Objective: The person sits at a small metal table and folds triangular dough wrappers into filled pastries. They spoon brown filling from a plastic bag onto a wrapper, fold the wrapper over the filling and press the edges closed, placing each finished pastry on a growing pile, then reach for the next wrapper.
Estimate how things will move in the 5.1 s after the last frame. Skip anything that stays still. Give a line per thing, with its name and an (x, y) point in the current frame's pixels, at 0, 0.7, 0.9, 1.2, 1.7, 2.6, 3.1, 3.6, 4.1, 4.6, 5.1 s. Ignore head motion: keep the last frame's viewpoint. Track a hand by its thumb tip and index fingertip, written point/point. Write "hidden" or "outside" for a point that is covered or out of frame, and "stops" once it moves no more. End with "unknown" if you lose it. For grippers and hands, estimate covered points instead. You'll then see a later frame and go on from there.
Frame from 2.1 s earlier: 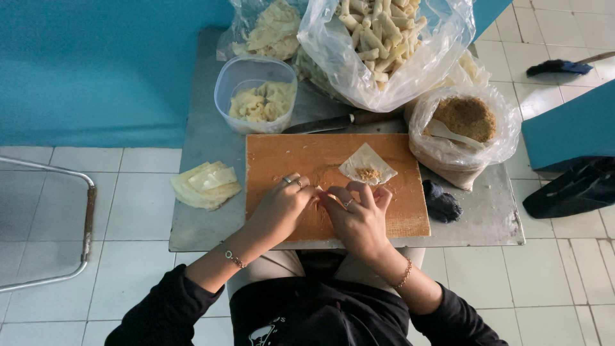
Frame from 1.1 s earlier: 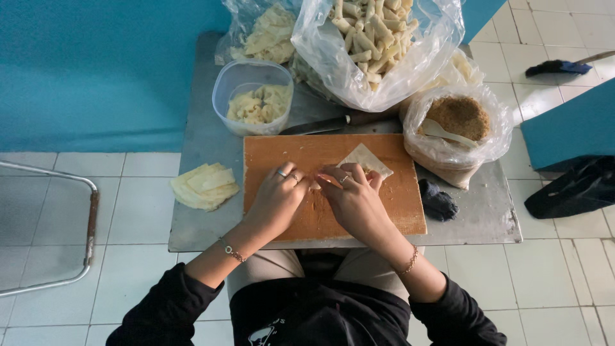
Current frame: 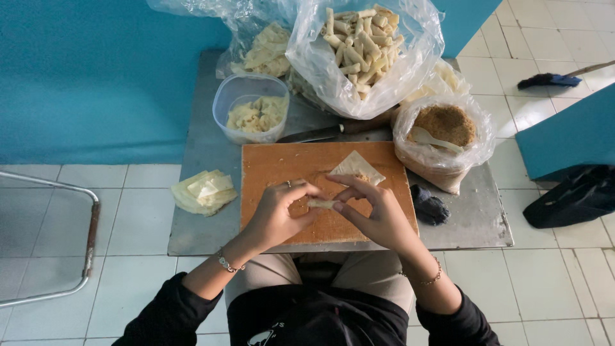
small rolled pastry: (321, 203) (283, 202) (285, 202) (286, 198) (301, 206) (315, 217) (318, 223) (322, 225) (317, 226) (322, 228) (328, 229)
left hand: (319, 211)/(322, 197) (285, 208)/(279, 194) (286, 207)/(282, 195) (287, 204)/(282, 191) (301, 214)/(298, 200) (318, 225)/(305, 201) (322, 231)/(312, 209) (323, 234)/(316, 218) (325, 235)/(319, 220) (328, 236)/(324, 221) (333, 235)/(327, 221)
right hand: (337, 208)/(330, 175) (294, 127)/(279, 113) (292, 130)/(279, 111) (304, 155)/(297, 136) (339, 208)/(335, 213) (351, 229)/(359, 191) (353, 233)/(364, 212) (365, 243)/(386, 223) (356, 246)/(362, 260) (367, 241)/(376, 250) (370, 241)/(378, 239)

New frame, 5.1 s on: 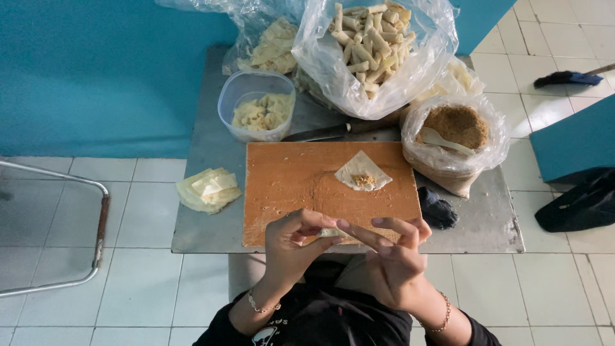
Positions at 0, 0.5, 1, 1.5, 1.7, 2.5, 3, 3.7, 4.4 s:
small rolled pastry: (332, 233) (335, 231) (357, 173) hidden hidden hidden hidden hidden hidden
left hand: (338, 239)/(333, 225) (340, 238)/(334, 225) (352, 181)/(349, 170) (332, 155)/(331, 145) (342, 171)/(327, 163) (346, 166)/(346, 152) (345, 172)/(349, 156) (361, 171)/(365, 158) (366, 194)/(377, 169)
right hand: (375, 247)/(384, 246) (382, 246)/(390, 246) (421, 251)/(460, 238) (473, 155)/(485, 147) (462, 151)/(471, 151) (382, 171)/(376, 153) (391, 192)/(381, 178) (384, 181)/(392, 176) (384, 190)/(387, 152)

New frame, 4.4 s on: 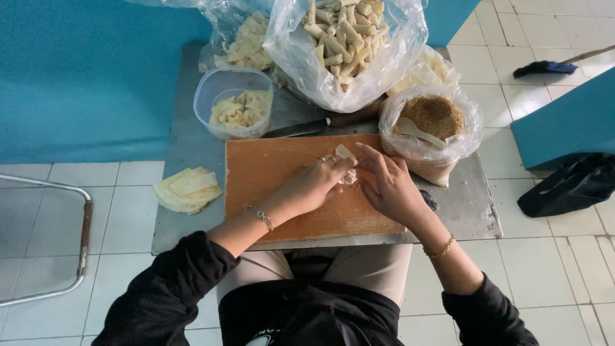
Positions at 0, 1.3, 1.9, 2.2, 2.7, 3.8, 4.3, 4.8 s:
dough wrapper with brown filling: (346, 165) (346, 159) (345, 163) (346, 162) (347, 158) (349, 159) (345, 153) (345, 159)
left hand: (344, 188)/(353, 163) (347, 176)/(348, 170) (344, 167)/(347, 160) (346, 168)/(343, 166) (340, 172)/(347, 165) (336, 168)/(339, 161) (335, 163)/(340, 160) (342, 157)/(342, 157)
right hand: (361, 184)/(361, 145) (350, 175)/(360, 167) (352, 170)/(352, 166) (359, 169)/(351, 165) (358, 176)/(354, 166) (362, 171)/(354, 160) (355, 161)/(352, 157) (351, 168)/(351, 158)

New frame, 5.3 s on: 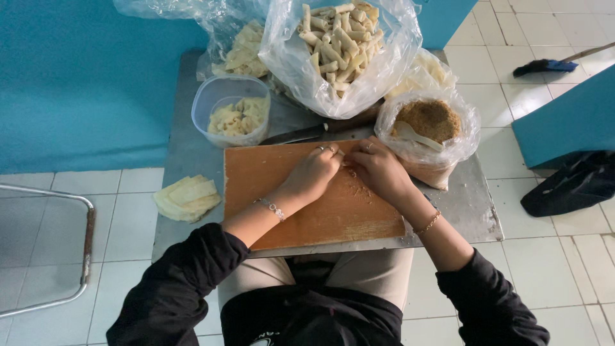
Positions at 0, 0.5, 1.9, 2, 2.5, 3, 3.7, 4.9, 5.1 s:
dough wrapper with brown filling: (343, 158) (340, 156) (333, 143) (325, 144) hidden hidden hidden hidden hidden
dark crumpled cloth: (426, 203) (426, 203) (426, 203) (426, 203) (426, 203) (413, 196) (396, 209) (421, 198) (421, 198)
stack of pale dough wrappers: (186, 199) (186, 199) (186, 199) (186, 199) (186, 199) (186, 199) (194, 196) (243, 188) (237, 196)
left hand: (332, 165)/(338, 158) (333, 160)/(329, 160) (309, 202)/(318, 184) (310, 197)/(314, 184) (215, 194)/(211, 176) (190, 211)/(183, 193) (207, 219)/(196, 191) (229, 200)/(234, 193) (231, 201)/(233, 196)
right hand: (353, 169)/(347, 161) (351, 167)/(344, 157) (336, 146)/(333, 141) (329, 152)/(334, 144) (384, 105)/(379, 90) (415, 208)/(410, 187) (421, 203)/(395, 202) (262, 232)/(261, 186) (263, 224)/(250, 190)

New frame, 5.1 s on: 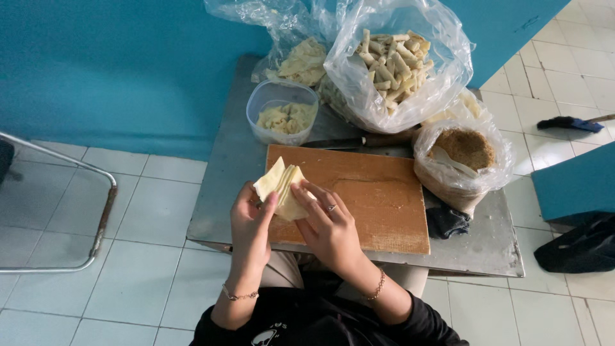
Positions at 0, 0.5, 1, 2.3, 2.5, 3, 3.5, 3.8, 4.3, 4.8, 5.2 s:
stack of pale dough wrappers: (278, 188) (218, 189) (227, 188) stops
thin stack of pale dough wrappers: hidden (271, 183) (307, 191) (323, 203) (326, 200) (320, 220) (324, 205) (337, 205) (332, 208) (318, 212) (316, 215)
single thin dough wrapper: hidden hidden hidden hidden hidden (367, 232) (395, 209) stops
left hand: (273, 191)/(274, 187) (203, 187)/(212, 180) (294, 202)/(299, 191) (314, 201)/(319, 194) (315, 198)/(322, 192) (301, 214)/(319, 208) (298, 205)/(318, 188) (306, 207)/(336, 190) (327, 224)/(325, 196) (301, 218)/(309, 192) (292, 220)/(304, 196)
right hand: (298, 217)/(295, 183) (282, 183)/(276, 179) (335, 187)/(309, 187) (346, 210)/(351, 186) (341, 210)/(350, 183) (388, 229)/(386, 194) (408, 203)/(406, 176) (362, 229)/(367, 215) (341, 224)/(341, 214) (370, 200)/(360, 197) (378, 202)/(365, 198)

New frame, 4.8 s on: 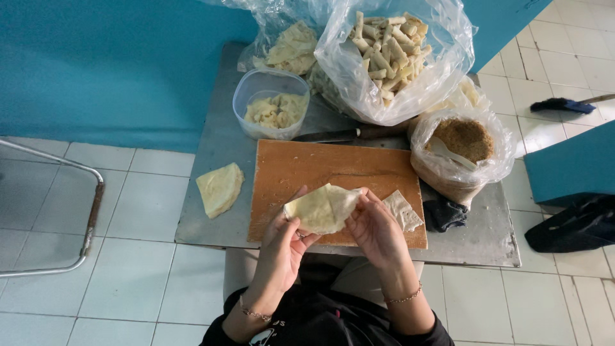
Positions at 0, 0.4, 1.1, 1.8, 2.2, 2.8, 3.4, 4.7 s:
thin stack of pale dough wrappers: (315, 210) (312, 215) (264, 219) (304, 210) (312, 211) (306, 210) (307, 214) (308, 220)
single thin dough wrapper: (343, 203) (349, 206) (401, 193) (339, 213) stops
left hand: (298, 218)/(304, 190) (289, 221)/(300, 194) (241, 219)/(255, 189) (292, 226)/(295, 204) (302, 228)/(307, 208) (306, 234)/(295, 203) (310, 236)/(292, 200) (310, 238)/(301, 207)
right hand: (368, 197)/(358, 194) (377, 199)/(363, 195) (399, 204)/(399, 201) (340, 231)/(341, 220) (318, 236)/(318, 223) (318, 234)/(317, 221) (320, 236)/(321, 225) (314, 234)/(309, 224)

